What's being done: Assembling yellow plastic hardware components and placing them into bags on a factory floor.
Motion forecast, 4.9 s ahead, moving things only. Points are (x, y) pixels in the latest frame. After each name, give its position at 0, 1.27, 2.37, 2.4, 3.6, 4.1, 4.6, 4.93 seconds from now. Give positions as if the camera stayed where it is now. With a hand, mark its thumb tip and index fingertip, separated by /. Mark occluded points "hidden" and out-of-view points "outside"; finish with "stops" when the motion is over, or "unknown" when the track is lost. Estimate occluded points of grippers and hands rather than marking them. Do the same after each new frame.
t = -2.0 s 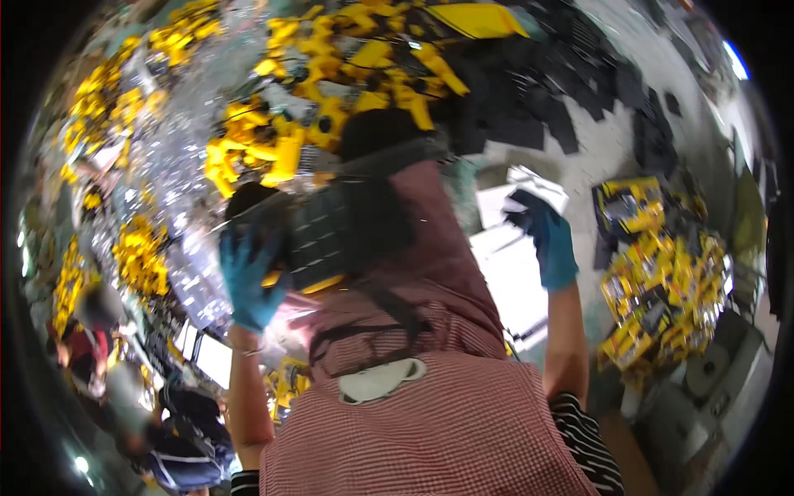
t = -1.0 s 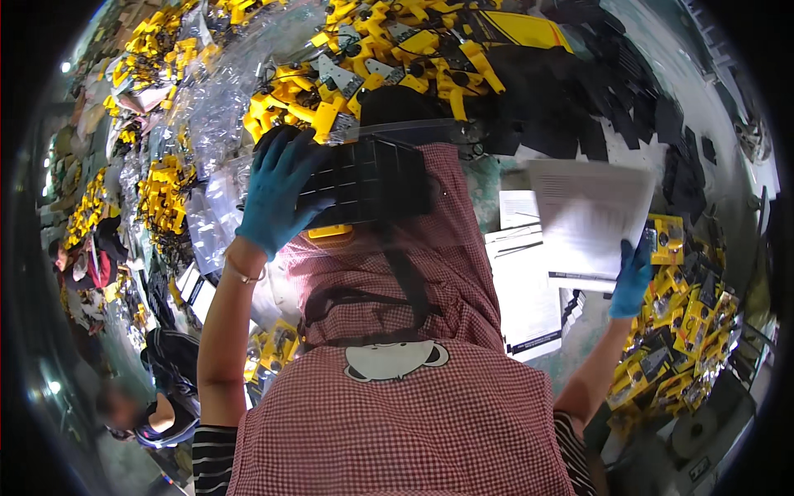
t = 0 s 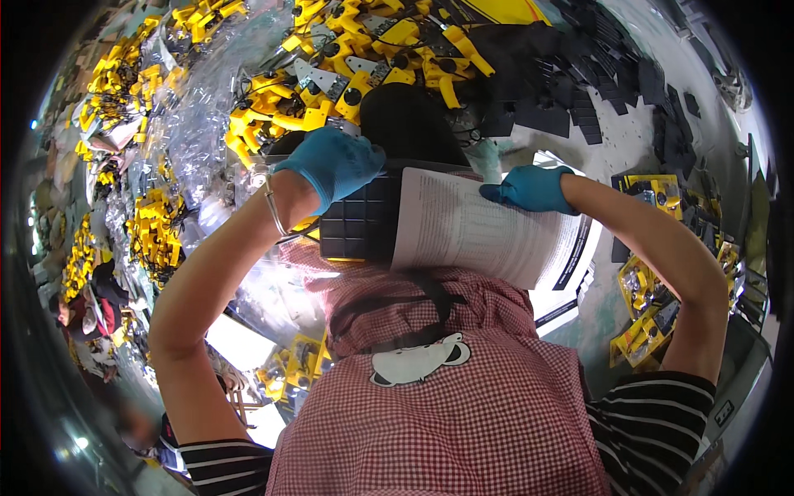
clear plastic blister pack with yellow tool and black case: (362, 213) (326, 210) (354, 188) (350, 189) (334, 198) (325, 198) (323, 207) (325, 213)
white printed sheet with black stripe: (490, 228) (463, 175) (489, 186) (486, 186) (433, 179) (426, 178) (415, 174) (417, 174)
left hand: (366, 168)/(371, 155) (257, 208)/(263, 199) (342, 221)/(336, 186) (340, 220)/(334, 186) (311, 211)/(299, 180) (305, 210)/(279, 187) (301, 228)/(276, 197) (311, 239)/(287, 200)
right hand: (479, 193)/(506, 201) (581, 122)/(571, 149) (583, 100)/(585, 134) (582, 98)/(584, 132) (558, 105)/(567, 140) (553, 110)/(553, 147) (543, 97)/(549, 130) (538, 94)/(544, 124)

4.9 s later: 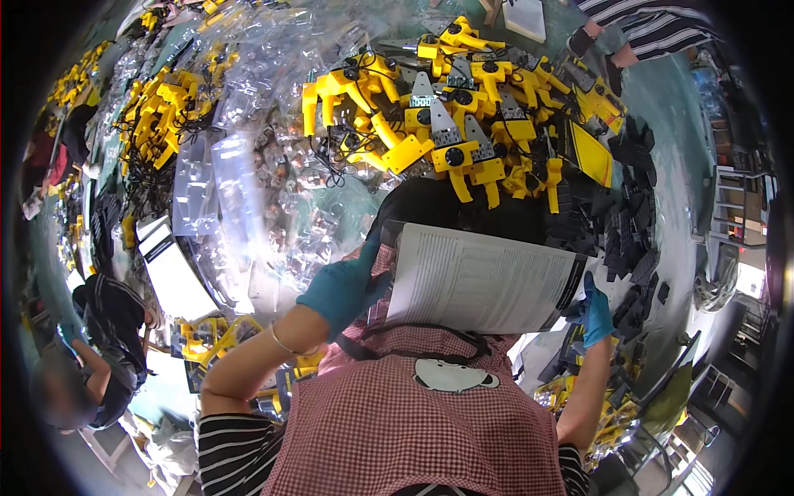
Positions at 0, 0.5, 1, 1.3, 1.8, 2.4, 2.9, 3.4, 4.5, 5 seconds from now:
white printed sheet with black stripe: (490, 280) (488, 277) (489, 279) (481, 266) (458, 236) (473, 245) (471, 244) (473, 238) (468, 252) (461, 246)
left hand: (378, 281)/(377, 230) (389, 277)/(388, 242) (379, 266)/(370, 228) (367, 282)/(360, 228) (356, 258)/(358, 208) (356, 225)/(360, 199) (380, 210)/(368, 208) (367, 201)/(358, 206) (362, 279)/(364, 246) (365, 286)/(356, 253)
right hand: (589, 271)/(574, 284) (589, 272)/(576, 286) (588, 272)/(575, 287) (582, 254)/(572, 261) (577, 239)/(563, 230) (384, 254)/(382, 209) (606, 258)/(600, 250) (570, 253)/(574, 241) (370, 312)/(363, 264) (361, 292)/(357, 247)

